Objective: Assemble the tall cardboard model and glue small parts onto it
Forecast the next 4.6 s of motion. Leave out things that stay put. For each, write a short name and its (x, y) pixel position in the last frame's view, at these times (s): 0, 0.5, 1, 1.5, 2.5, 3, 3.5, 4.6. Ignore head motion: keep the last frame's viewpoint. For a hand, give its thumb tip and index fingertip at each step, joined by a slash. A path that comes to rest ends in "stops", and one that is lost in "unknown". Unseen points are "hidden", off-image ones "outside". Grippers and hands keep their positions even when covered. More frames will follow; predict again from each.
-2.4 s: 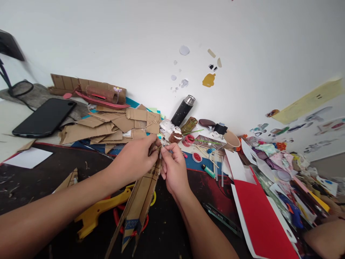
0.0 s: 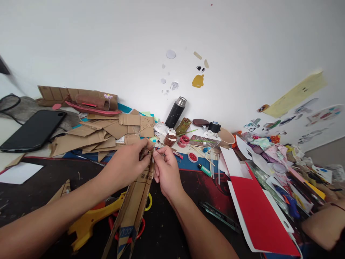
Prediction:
right hand: (151, 148)/(157, 155) (151, 148)/(157, 155) (151, 148)/(157, 155) (151, 149)/(158, 155) (149, 150)/(157, 155) (146, 152)/(154, 154) stops

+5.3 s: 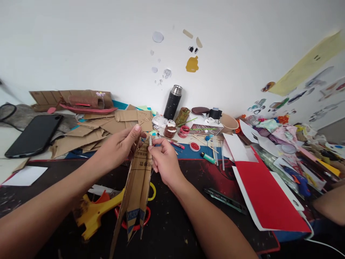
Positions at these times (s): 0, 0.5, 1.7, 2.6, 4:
short white glue stick: (150, 142) (146, 144) (141, 145) stops
left hand: (142, 125)/(144, 141) (148, 138)/(142, 144) (147, 141)/(138, 142) stops
right hand: (147, 145)/(153, 144) (143, 148)/(147, 148) (138, 147)/(144, 150) (138, 147)/(144, 151) (137, 148)/(144, 154)

